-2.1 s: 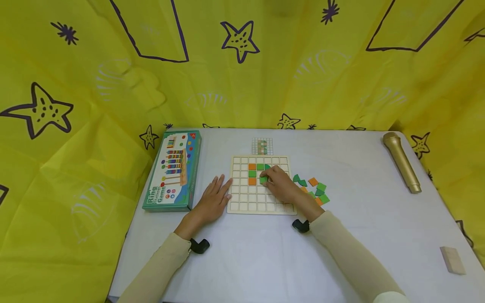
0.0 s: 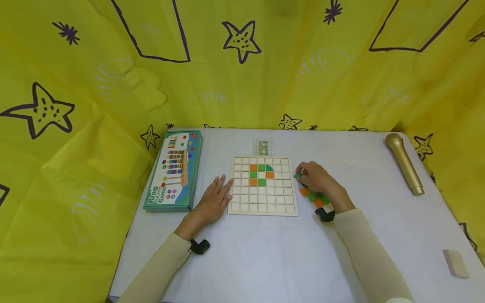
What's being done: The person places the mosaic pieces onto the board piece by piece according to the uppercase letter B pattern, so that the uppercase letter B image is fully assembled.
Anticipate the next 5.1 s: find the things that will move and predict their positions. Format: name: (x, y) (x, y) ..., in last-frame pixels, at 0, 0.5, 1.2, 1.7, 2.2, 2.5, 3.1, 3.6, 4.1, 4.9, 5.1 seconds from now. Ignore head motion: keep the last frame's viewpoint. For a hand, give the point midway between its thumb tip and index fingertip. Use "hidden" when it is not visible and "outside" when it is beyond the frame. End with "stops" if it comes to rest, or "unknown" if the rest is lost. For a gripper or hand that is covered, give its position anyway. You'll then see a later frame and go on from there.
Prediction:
dark green quarter-circle tile: (298, 176) (301, 171) (302, 170) (296, 170) (273, 181) (270, 181) stops
light green square tile: (323, 188) (323, 188) (323, 188) (323, 188) (323, 188) (323, 188) (323, 188) (323, 188) (323, 184) (324, 179) (324, 175)
right hand: (301, 176) (301, 172) (303, 172) (296, 171) (274, 183) (272, 185) (273, 184) (283, 181) (320, 182) (328, 178) (328, 176)

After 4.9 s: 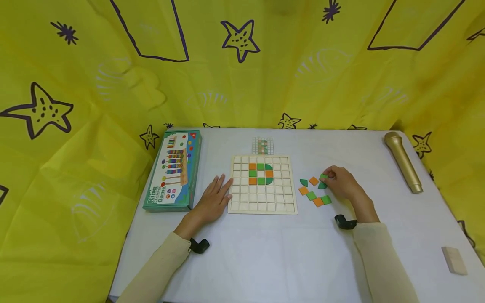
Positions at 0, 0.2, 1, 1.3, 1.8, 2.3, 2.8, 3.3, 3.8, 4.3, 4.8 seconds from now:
light green square tile: (324, 178) (323, 174) (310, 171) (299, 171) (262, 184) (254, 188) stops
orange square tile: (314, 181) (314, 181) (314, 181) (314, 181) (314, 181) (314, 181) (314, 181) (313, 180) (313, 178) (308, 176) (296, 175)
right hand: (328, 177) (327, 175) (313, 171) (301, 170) (263, 185) (256, 191) (256, 193) (294, 175) (316, 179) (311, 176) (300, 174)

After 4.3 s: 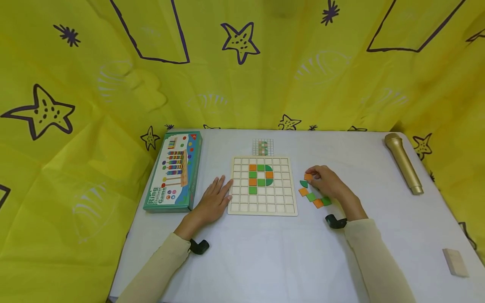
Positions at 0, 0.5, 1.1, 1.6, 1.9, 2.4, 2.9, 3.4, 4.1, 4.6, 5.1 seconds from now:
orange square tile: (308, 178) (296, 176) (265, 190) stops
dark green quarter-circle tile: (304, 183) (304, 183) (304, 183) (304, 183) (304, 183) (304, 183) (304, 183) (301, 179) (301, 173) (299, 174) (277, 185)
right hand: (311, 177) (300, 175) (266, 191) (264, 195) (265, 197) (265, 194) (301, 181) (306, 178) (303, 174) (301, 175) (280, 185)

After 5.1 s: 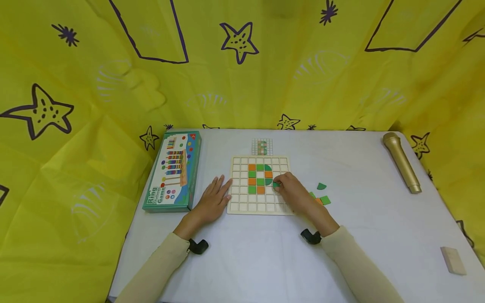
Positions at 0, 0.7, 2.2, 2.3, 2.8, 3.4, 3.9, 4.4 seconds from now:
orange square tile: (319, 201) (319, 201) (318, 203) (316, 203) (315, 208) (306, 210) (275, 199) (255, 197)
right hand: (279, 185) (270, 192) (318, 204) (317, 204) (318, 210) (309, 212) (278, 201) (257, 199)

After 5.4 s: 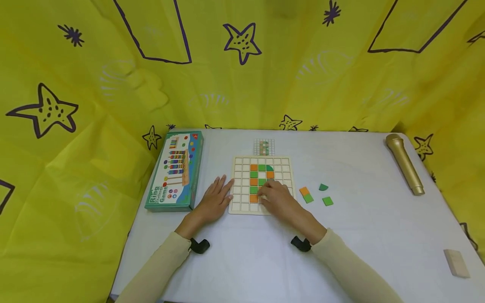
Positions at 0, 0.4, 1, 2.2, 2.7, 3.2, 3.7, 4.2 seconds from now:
light green square tile: (308, 199) (308, 199) (307, 194) (276, 197) (271, 198) stops
right hand: (263, 200) (303, 195) (309, 196) (278, 198) (275, 201) (277, 203) (312, 196) (331, 203)

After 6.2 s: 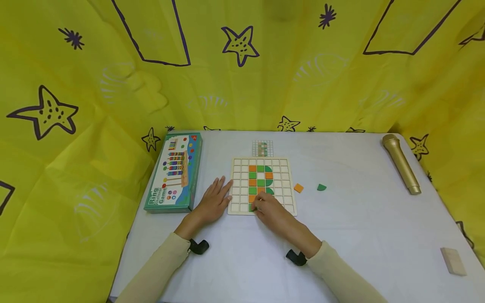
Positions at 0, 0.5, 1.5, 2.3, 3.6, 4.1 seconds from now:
orange square tile: (299, 188) (299, 188) (299, 188) (278, 194) (262, 208) (262, 208)
right hand: (257, 212) (294, 188) (302, 189) (280, 196) (265, 211) (315, 186)

